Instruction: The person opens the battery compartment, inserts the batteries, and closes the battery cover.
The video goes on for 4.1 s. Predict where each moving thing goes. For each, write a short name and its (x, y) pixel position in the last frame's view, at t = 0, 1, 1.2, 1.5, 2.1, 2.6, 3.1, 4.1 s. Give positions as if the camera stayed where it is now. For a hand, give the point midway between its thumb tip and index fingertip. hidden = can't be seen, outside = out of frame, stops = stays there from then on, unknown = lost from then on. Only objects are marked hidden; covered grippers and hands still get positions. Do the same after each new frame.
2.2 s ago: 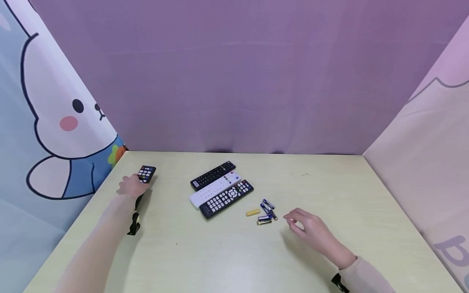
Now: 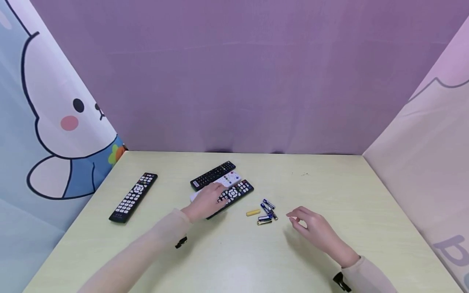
black remote with white buttons: (228, 199) (229, 198) (231, 200) (231, 200) (230, 187) (227, 192) (223, 194) (229, 199)
left hand: (225, 195) (229, 199) (231, 199) (232, 197) (229, 183) (226, 188) (223, 192) (223, 181)
right hand: (288, 219) (290, 219) (289, 218) (289, 218) (287, 220) (284, 221) (270, 222) (255, 219)

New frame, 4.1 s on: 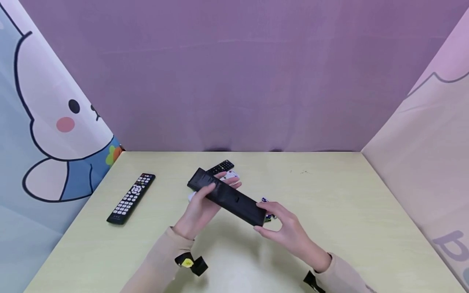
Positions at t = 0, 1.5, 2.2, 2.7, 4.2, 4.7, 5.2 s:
black remote with white buttons: (227, 197) (230, 203) (229, 206) (230, 207) (218, 209) (216, 209) (213, 209)
black battery cover: (249, 209) (249, 218) (248, 220) (250, 219) (282, 208) (292, 211) (298, 212)
left hand: (220, 178) (209, 176) (212, 178) (210, 179) (196, 181) (192, 182) (190, 182)
right hand: (255, 217) (239, 218) (239, 222) (241, 220) (279, 204) (285, 208) (291, 211)

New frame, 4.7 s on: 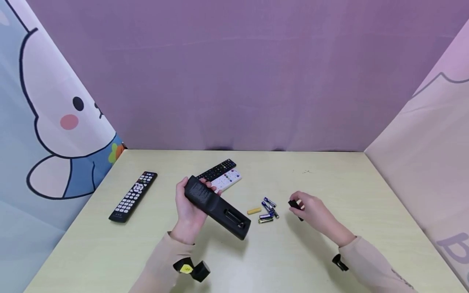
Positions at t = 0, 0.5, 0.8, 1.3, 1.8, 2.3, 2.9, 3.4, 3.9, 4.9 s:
black battery cover: (296, 209) (302, 211) (302, 212) (301, 212) (306, 215) stops
right hand: (289, 206) (295, 209) (295, 212) (296, 215) (291, 212) (274, 219) (268, 222) (268, 223) (267, 220) (261, 214)

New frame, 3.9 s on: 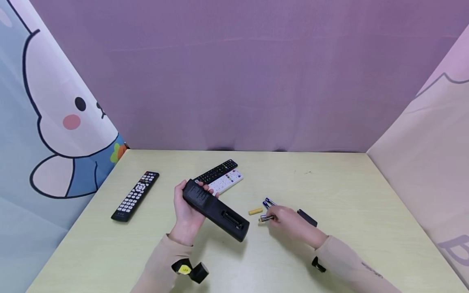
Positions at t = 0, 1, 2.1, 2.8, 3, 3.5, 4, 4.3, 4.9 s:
black remote with white buttons: (215, 210) (218, 210) (225, 211) stops
green and black battery: (266, 219) (262, 214) (255, 215) (252, 214) (251, 214) (246, 217) stops
left hand: (192, 183) (194, 183) (200, 183) stops
right hand: (268, 221) (262, 215) (253, 213) (248, 214) (248, 215) (247, 221) (249, 226) (250, 226) (252, 224)

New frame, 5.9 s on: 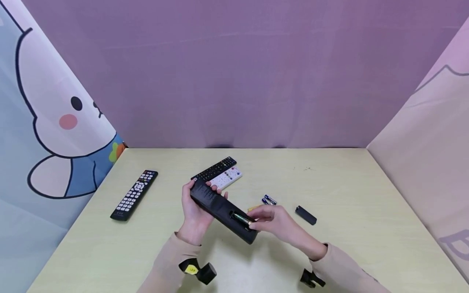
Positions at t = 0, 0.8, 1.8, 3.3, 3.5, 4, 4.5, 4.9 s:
black remote with white buttons: (224, 211) (225, 212) (227, 213) (213, 213) stops
green and black battery: (242, 219) (242, 220) (243, 220) (230, 220) stops
left hand: (200, 182) (202, 183) (205, 184) (189, 185) stops
right hand: (247, 221) (245, 219) (245, 219) (274, 211) (274, 211) (275, 210) (273, 208) (266, 210)

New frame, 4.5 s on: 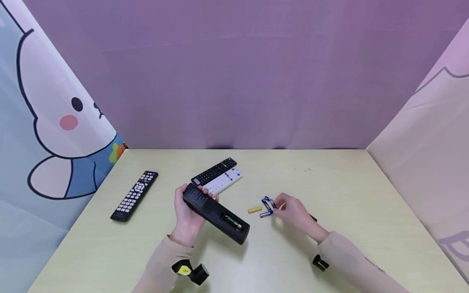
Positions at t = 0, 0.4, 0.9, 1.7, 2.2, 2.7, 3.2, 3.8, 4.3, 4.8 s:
black remote with white buttons: (216, 213) (217, 214) (221, 214) (225, 214) (226, 214) (227, 212) (226, 212) (225, 213) stops
black and silver battery: (275, 206) (269, 208) (260, 212) (247, 217) (243, 219) (242, 224) (242, 224) (241, 225) (239, 224) (237, 224)
left hand: (192, 186) (193, 186) (196, 186) (202, 185) (203, 185) (203, 184) (202, 184) (201, 185) stops
right hand: (273, 209) (267, 210) (258, 211) (244, 218) (241, 220) (235, 227) (236, 231) (237, 231) (258, 219) (288, 207)

